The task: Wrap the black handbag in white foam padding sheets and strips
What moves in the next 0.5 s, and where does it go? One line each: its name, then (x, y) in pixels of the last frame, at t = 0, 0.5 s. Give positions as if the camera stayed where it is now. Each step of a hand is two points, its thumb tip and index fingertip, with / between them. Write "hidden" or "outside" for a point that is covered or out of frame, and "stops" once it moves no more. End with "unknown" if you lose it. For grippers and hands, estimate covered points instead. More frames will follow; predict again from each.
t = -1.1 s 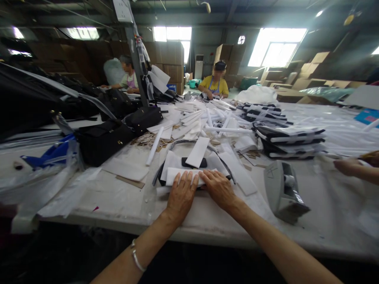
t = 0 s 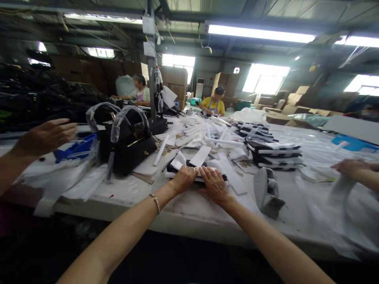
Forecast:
right hand: (201, 187)/(200, 169) (203, 178)/(200, 172)

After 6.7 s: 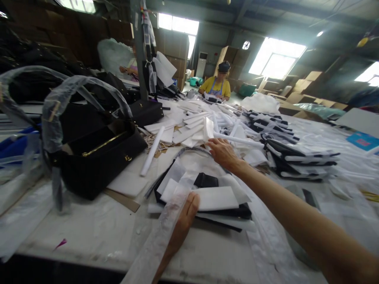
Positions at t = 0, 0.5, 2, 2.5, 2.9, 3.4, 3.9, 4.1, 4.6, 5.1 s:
black handbag with white foam wrapping: (200, 193) (200, 198) (200, 205) (200, 204) (201, 197) (207, 200) stops
rectangular white foam pad: (199, 196) (199, 198) (178, 199) (179, 196) (194, 195) (204, 207) (202, 213) (200, 211) (201, 212) (205, 214)
long translucent white foam strip: (163, 233) (189, 224) (188, 188) (197, 186) (212, 231) (223, 248) (223, 244) (221, 233) (227, 238) (228, 252)
left hand: (189, 206)/(198, 196) (190, 208)/(198, 197) (168, 211)/(177, 203) (168, 208)/(180, 198) (188, 208)/(202, 197) (198, 218)/(216, 211) (196, 226)/(217, 218) (209, 242)/(219, 219) (219, 232)/(225, 226) (219, 232)/(229, 229)
right hand: (210, 152)/(204, 149) (203, 179)/(193, 181) (201, 175)/(199, 171) unknown

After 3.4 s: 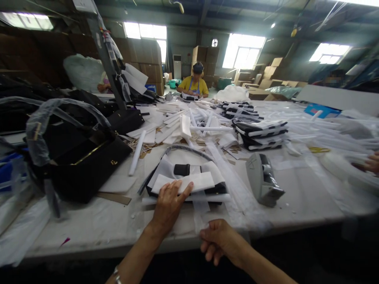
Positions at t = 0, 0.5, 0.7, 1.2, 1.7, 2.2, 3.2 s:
long translucent white foam strip: (201, 209) (200, 205) (200, 200) (203, 202) (202, 209) (205, 205) (200, 213)
left hand: (179, 193)/(192, 184) (179, 201)/(194, 190) (191, 209)/(196, 191) (196, 199)/(201, 194) (195, 198)/(202, 194) stops
right hand: (200, 237)/(204, 242) (197, 184)/(192, 179) (199, 188)/(194, 183) (200, 186)/(195, 183) (215, 219)/(207, 216) (200, 236)/(195, 226) (206, 205)/(197, 199)

